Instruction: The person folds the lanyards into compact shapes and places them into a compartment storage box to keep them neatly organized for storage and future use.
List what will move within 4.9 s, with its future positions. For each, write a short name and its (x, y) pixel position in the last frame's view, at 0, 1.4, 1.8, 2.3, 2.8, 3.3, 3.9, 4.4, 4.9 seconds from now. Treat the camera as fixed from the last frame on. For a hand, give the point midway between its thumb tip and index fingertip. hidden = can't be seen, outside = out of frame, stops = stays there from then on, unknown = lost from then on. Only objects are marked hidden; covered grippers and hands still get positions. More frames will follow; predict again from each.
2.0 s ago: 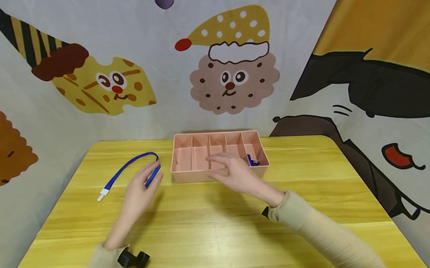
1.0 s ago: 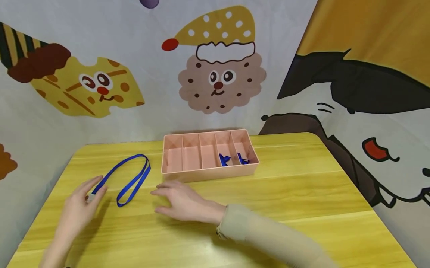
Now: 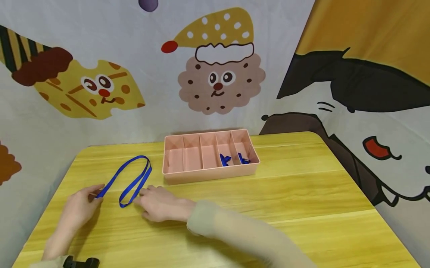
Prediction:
blue lanyard with white clip: (132, 175) (186, 190) (202, 196) (200, 197) (206, 195) (215, 194) (223, 191) (230, 187) (239, 180)
left hand: (101, 192) (135, 209) (166, 203) (178, 202) (184, 200) (194, 204) (201, 201) (209, 203) (219, 192)
right hand: (137, 212) (240, 210) (254, 198) (253, 197) (262, 189) (268, 178) (275, 167) (284, 158) (295, 156)

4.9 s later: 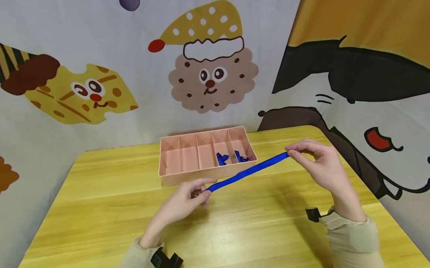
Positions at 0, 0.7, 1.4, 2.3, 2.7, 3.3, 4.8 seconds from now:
blue lanyard with white clip: (230, 181) (237, 176) (238, 184) (240, 180) (240, 178) (234, 178) (219, 181)
left hand: (214, 193) (224, 187) (233, 197) (228, 190) (227, 189) (222, 186) (220, 178)
right hand: (290, 152) (292, 145) (290, 145) (294, 143) (294, 143) (283, 147) (226, 173)

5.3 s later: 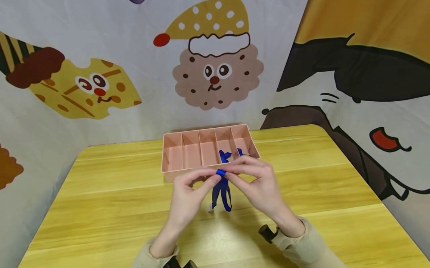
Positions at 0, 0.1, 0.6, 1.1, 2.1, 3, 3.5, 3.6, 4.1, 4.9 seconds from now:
blue lanyard with white clip: (221, 188) (220, 189) (217, 190) (213, 190) (227, 188) (213, 190) (215, 190) (216, 192) (235, 175) (242, 167)
left hand: (220, 176) (219, 176) (217, 174) (216, 174) (227, 180) (216, 174) (217, 174) (217, 173) (237, 184) (239, 183)
right hand: (225, 172) (224, 173) (222, 177) (220, 180) (234, 165) (219, 181) (217, 183) (217, 183) (242, 165) (254, 154)

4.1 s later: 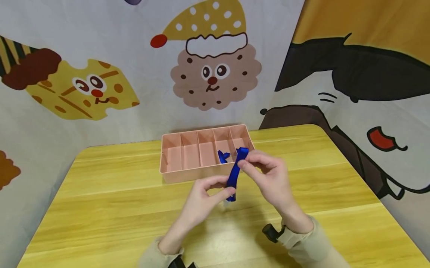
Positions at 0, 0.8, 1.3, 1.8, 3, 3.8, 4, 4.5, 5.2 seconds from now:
blue lanyard with white clip: (234, 176) (241, 168) (238, 171) (238, 170) (233, 174) (222, 181) (218, 176) (209, 178) (205, 180)
left hand: (236, 185) (238, 184) (240, 182) (236, 183) (233, 184) (223, 180) (218, 176) (211, 171) (205, 169)
right hand: (240, 165) (252, 155) (250, 158) (248, 157) (244, 154) (238, 159) (231, 165) (216, 179) (212, 182)

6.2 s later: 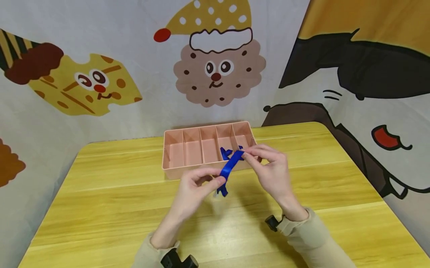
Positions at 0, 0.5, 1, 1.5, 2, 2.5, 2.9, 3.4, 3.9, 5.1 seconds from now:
blue lanyard with white clip: (226, 172) (210, 175) (207, 176) (213, 180) (225, 168) (226, 168) (223, 167) (229, 172) (234, 180) (234, 188)
left hand: (226, 177) (210, 165) (209, 164) (215, 168) (219, 167) (226, 173) (227, 173) (228, 179) (228, 186) (230, 191)
right hand: (243, 154) (217, 177) (214, 181) (215, 181) (226, 170) (229, 169) (228, 168) (231, 166) (243, 173) (236, 187)

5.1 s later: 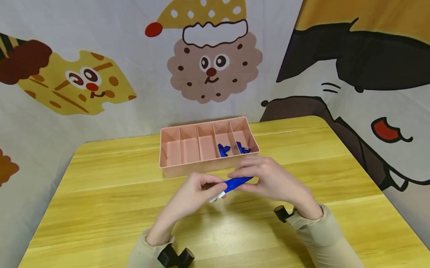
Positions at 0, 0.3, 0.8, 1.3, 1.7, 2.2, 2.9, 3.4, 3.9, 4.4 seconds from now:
blue lanyard with white clip: (231, 186) (232, 187) (230, 187) (229, 188) (230, 185) (232, 180) (233, 180) (227, 175) (227, 174) (223, 172)
left hand: (228, 189) (227, 193) (226, 191) (227, 193) (227, 191) (231, 184) (235, 178) (230, 175) (227, 175) (224, 172)
right hand: (233, 185) (235, 185) (233, 188) (232, 189) (232, 183) (237, 167) (238, 164) (232, 165) stops

